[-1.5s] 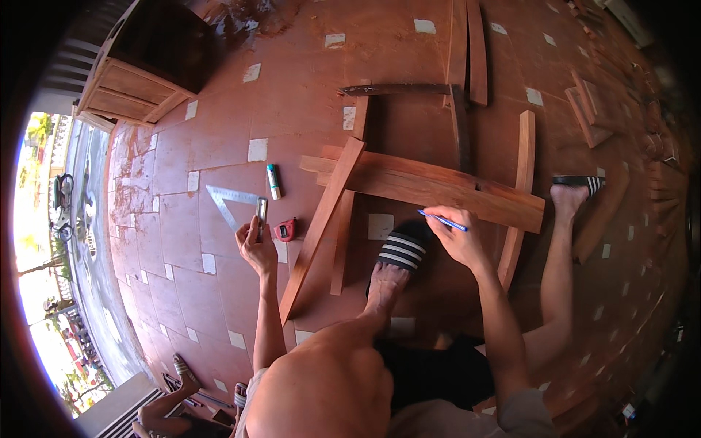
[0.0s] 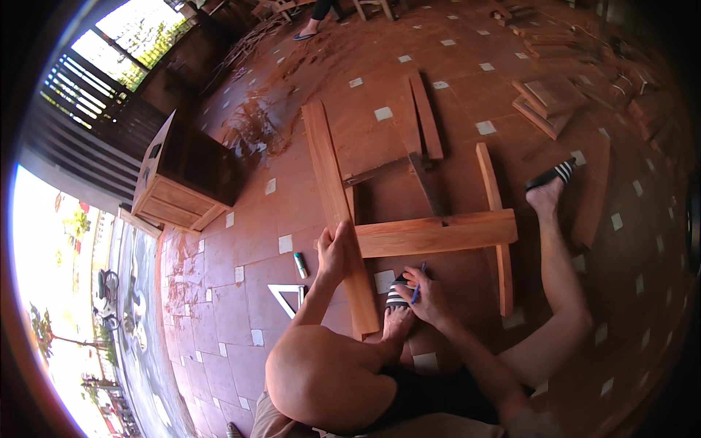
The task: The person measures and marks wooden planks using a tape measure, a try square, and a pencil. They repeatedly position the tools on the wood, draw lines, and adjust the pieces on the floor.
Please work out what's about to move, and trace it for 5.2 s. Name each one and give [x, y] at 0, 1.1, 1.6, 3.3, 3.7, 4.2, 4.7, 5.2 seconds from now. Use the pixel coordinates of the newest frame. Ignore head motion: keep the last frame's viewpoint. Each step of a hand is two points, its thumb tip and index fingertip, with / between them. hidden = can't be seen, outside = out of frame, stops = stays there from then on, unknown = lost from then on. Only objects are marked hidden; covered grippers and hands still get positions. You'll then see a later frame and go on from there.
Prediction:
blue pen: [417, 287] [603, 240] [601, 224] [580, 224] [573, 232] [539, 241] [525, 235] [536, 243]
slightly curved wooden plank: [340, 219] [607, 204] [605, 193] stops
slightly curved wooden plank: [422, 244] [422, 244] [422, 244] [422, 244] [422, 244] [422, 244] [415, 249] [418, 266]
left hand: [342, 224]/[345, 232] [464, 274]/[466, 259] [455, 267]/[456, 254] [476, 285]/[480, 270] [475, 344]/[486, 328] [389, 263]/[385, 259] [339, 253]/[335, 257] [329, 283]/[328, 283]
right hand: [397, 289]/[407, 269] [593, 237]/[598, 237] [593, 221]/[599, 223] [567, 218]/[580, 205] [561, 231]/[573, 216] [526, 234]/[538, 220] [509, 231]/[519, 239] [518, 237]/[523, 232]

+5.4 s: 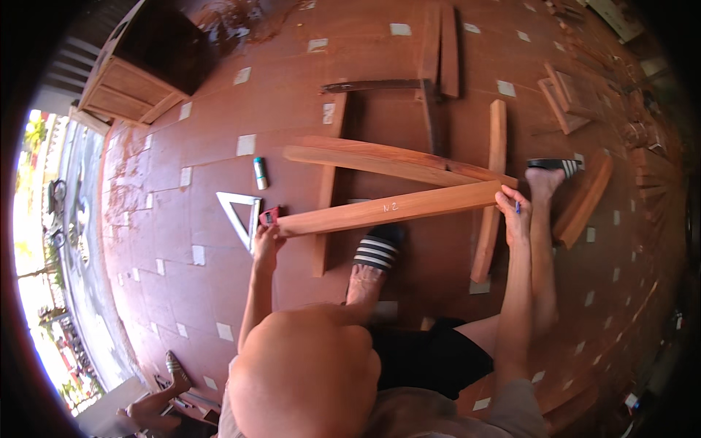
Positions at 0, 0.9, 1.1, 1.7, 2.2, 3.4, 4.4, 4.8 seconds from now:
metal triangular try square: [243, 216] [240, 206] [233, 204] [336, 162] [335, 155] [338, 156] [337, 160] [324, 168]
blue pen: [517, 206] [394, 149] [407, 156] [430, 187] [431, 194] [432, 175] [391, 172] [380, 148]
slightly curved wooden plank: [389, 209] [311, 206] [310, 208] [310, 208] [310, 208] [310, 208] [310, 208] [306, 213]
left hand: [277, 227]/[275, 225] [259, 216]/[253, 212] [248, 209]/[244, 205] [350, 197]/[351, 181] [353, 192]/[352, 175] [354, 189]/[354, 174] [357, 191]/[356, 174] [346, 204]/[343, 187]
right hand: [497, 194]/[500, 186] [379, 147]/[374, 142] [390, 150]/[386, 146] [411, 178]/[409, 176] [412, 185]/[410, 183] [419, 148]/[402, 154] [376, 165]/[379, 165] [367, 151]/[371, 138]

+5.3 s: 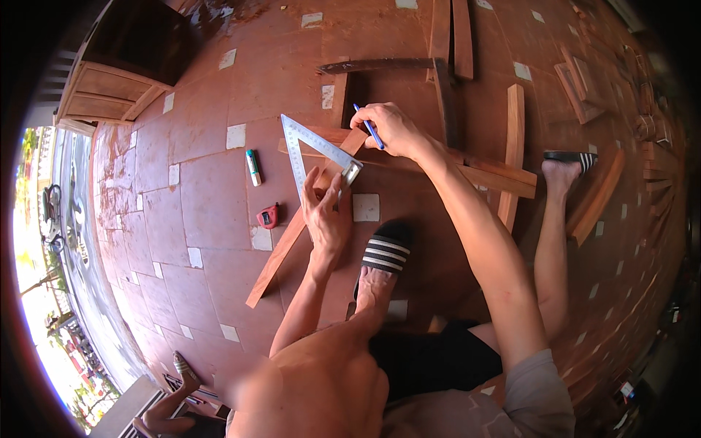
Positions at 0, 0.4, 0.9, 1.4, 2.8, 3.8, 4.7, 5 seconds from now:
metal triangular try square: [314, 158] [315, 143] [316, 146] [316, 146] [404, 216] [413, 246] [367, 228] [330, 204]
blue pen: [369, 127] [396, 133] [421, 157] [419, 150] [425, 163] [469, 213] [427, 208] [384, 197]
slightly curved wooden plank: [302, 217] [300, 215] [300, 215] [300, 215] [300, 215] [203, 236] [311, 221] [313, 224]
left hand: [343, 194]/[339, 174] [344, 182]/[340, 165] [348, 182]/[341, 165] [347, 180]/[341, 164] [382, 262]/[389, 237] [178, 251]/[177, 232] [317, 232]/[297, 217] [311, 216]/[301, 197]
right hand: [367, 140]/[355, 123] [379, 137]/[376, 125] [401, 155]/[402, 144] [400, 142]/[395, 133] [396, 188]/[410, 154] [433, 216]/[457, 216] [388, 210]/[410, 207] [350, 206]/[373, 202]

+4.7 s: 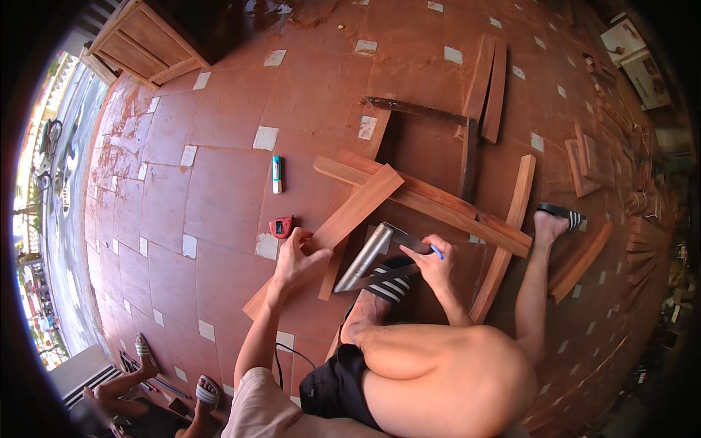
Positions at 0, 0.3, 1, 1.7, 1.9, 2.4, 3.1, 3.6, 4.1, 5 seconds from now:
metal triangular try square: [378, 258] [349, 229] [366, 218] [365, 217] [365, 217] [372, 212] [412, 229] [405, 264] [376, 242] [365, 220]
blue pen: [436, 251] [400, 234] [414, 202] [401, 200] [400, 202] [418, 209] [451, 255] [453, 270] [424, 242] [422, 213]
left hand: [328, 252]/[310, 233] [329, 236]/[322, 216] [342, 220]/[339, 202] [342, 219]/[340, 202] [342, 221]/[339, 205] [347, 213]/[342, 196] [386, 243]/[386, 222] [332, 251]/[314, 223] [318, 254]/[316, 238] [345, 218]/[343, 200]
right hand: [401, 246]/[420, 247] [368, 235]/[388, 236] [405, 191]/[398, 183] [385, 195]/[385, 189] [384, 195]/[384, 189] [403, 205]/[403, 202] [429, 240]/[439, 239] [431, 260]/[441, 262] [398, 237]/[412, 239] [406, 199]/[406, 191]

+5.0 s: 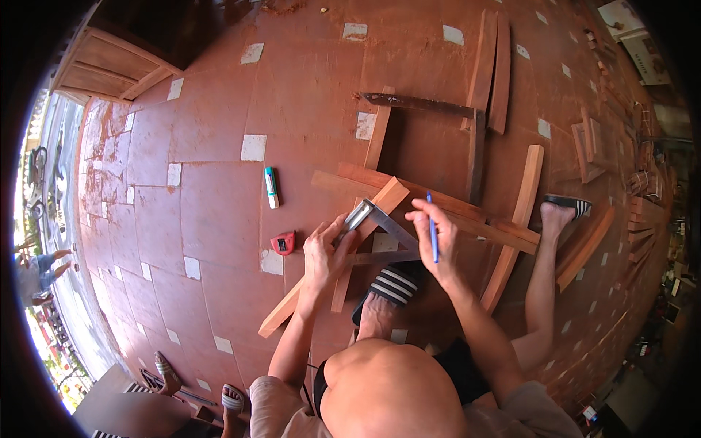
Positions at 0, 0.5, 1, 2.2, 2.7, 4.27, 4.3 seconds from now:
metal triangular try square: [372, 234] [375, 234] [374, 234] [351, 230] [257, 220] stops
blue pen: [433, 228] [420, 219] [415, 219] [458, 237] [462, 261] [427, 286] [430, 285]
slightly curved wooden plank: [332, 256] [332, 256] [332, 256] [332, 256] [332, 256] [423, 205] [427, 207]
left hand: [351, 234]/[347, 215] [353, 234]/[348, 213] [353, 235]/[348, 212] [316, 230]/[311, 217] [245, 234]/[235, 230] [399, 167]/[414, 172] [401, 169]/[412, 172]
right hand: [415, 214]/[414, 202] [398, 207]/[395, 204] [395, 211]/[394, 205] [438, 226]/[436, 223] [447, 252]/[446, 247] [409, 287]/[411, 264] [412, 284]/[413, 264]

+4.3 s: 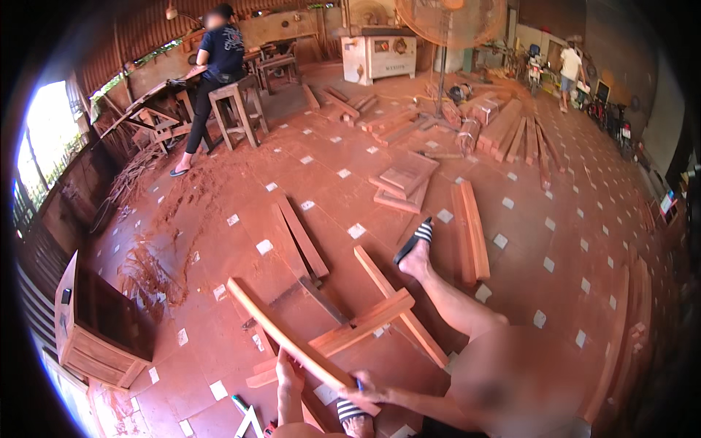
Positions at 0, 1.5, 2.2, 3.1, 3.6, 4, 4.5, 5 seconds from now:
blue pen: [359, 384] [476, 260] [479, 259] [488, 259] [471, 242] [441, 251] [433, 270] [426, 285]
slightly curved wooden plank: [298, 349] [465, 235] [466, 232] stops
left hand: [280, 343]/[290, 340] [289, 362]/[292, 358] [287, 378]/[289, 372] [308, 370]/[310, 364] [315, 361]/[314, 355] [284, 376]/[284, 371] outside outside
right hand: [337, 392]/[340, 383] [463, 261]/[477, 261] [459, 265]/[484, 255] [463, 266]/[488, 255] [438, 269]/[450, 247] [425, 269]/[433, 250] [417, 278]/[422, 260] [413, 294]/[418, 276]

